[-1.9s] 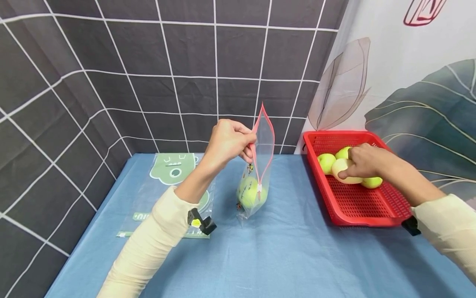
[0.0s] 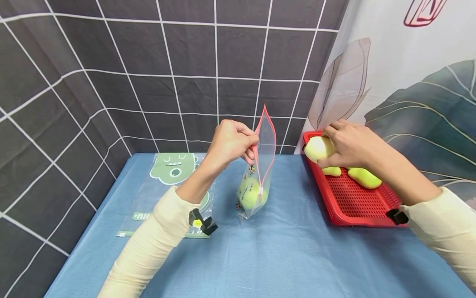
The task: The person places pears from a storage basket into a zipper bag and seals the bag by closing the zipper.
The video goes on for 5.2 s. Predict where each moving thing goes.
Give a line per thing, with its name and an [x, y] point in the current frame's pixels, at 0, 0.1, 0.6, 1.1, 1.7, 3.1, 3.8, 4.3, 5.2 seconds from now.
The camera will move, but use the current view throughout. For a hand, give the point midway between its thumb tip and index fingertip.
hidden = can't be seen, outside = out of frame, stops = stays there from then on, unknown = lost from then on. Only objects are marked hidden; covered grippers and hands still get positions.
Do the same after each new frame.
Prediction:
pale yellow pear: [320, 150] [319, 148] [312, 143] [305, 136] [289, 123] [260, 122] [268, 141] [262, 146] [254, 170]
left hand: [261, 141] [261, 141] [261, 141] [263, 142] [262, 142] [256, 142] [254, 141] [249, 139] [248, 138]
right hand: [326, 150] [325, 149] [318, 145] [311, 137] [295, 123] [269, 122] [274, 140] [267, 137] [283, 128]

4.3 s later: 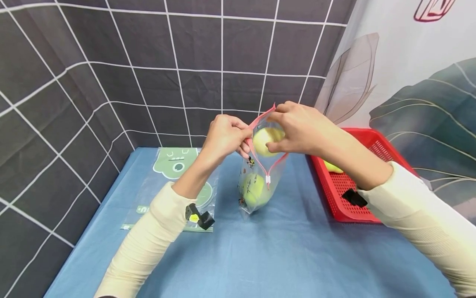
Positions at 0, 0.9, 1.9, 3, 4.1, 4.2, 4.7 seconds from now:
clear cartoon-print bag with pink zipper: [260, 167] [255, 167] [253, 167] [250, 166] [259, 153] [260, 151] [247, 154]
pale yellow pear: [268, 142] [259, 165] [259, 165] [256, 166] [235, 172] [237, 172] [219, 175]
left hand: [255, 134] [254, 134] [256, 131] [254, 128] [237, 119] stops
right hand: [273, 133] [290, 124] [285, 157] [251, 190] [305, 118] [307, 114] [299, 117]

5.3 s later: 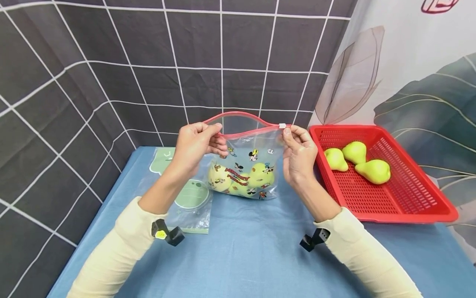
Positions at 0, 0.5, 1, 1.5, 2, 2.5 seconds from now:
left hand: [224, 130] [236, 115] [279, 125] [286, 133] [283, 134] [275, 132]

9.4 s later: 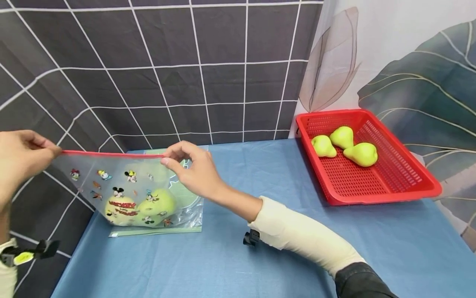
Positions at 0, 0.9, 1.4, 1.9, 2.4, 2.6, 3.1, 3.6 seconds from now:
clear cartoon-print bag with pink zipper: [125, 187] [155, 171] [145, 169] stops
pale yellow pear: [120, 211] [125, 192] stops
clear bag with green print and green zipper: [181, 201] [181, 201] [181, 201] [181, 201] [194, 187] [208, 187] [242, 184] [244, 185]
right hand: [165, 159] [212, 153] [203, 188] [200, 195] [229, 196] [245, 196] [284, 202] [283, 176]

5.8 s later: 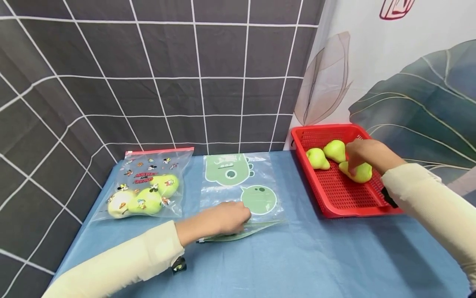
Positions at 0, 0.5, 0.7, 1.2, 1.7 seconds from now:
clear bag with green print and green zipper: [239, 190] [238, 191] [240, 190] [234, 190] [237, 176]
large green pear: [358, 171] [349, 168] [346, 167] [339, 150] [309, 130]
left hand: [243, 227] [244, 220] [246, 210] [253, 175] [254, 143]

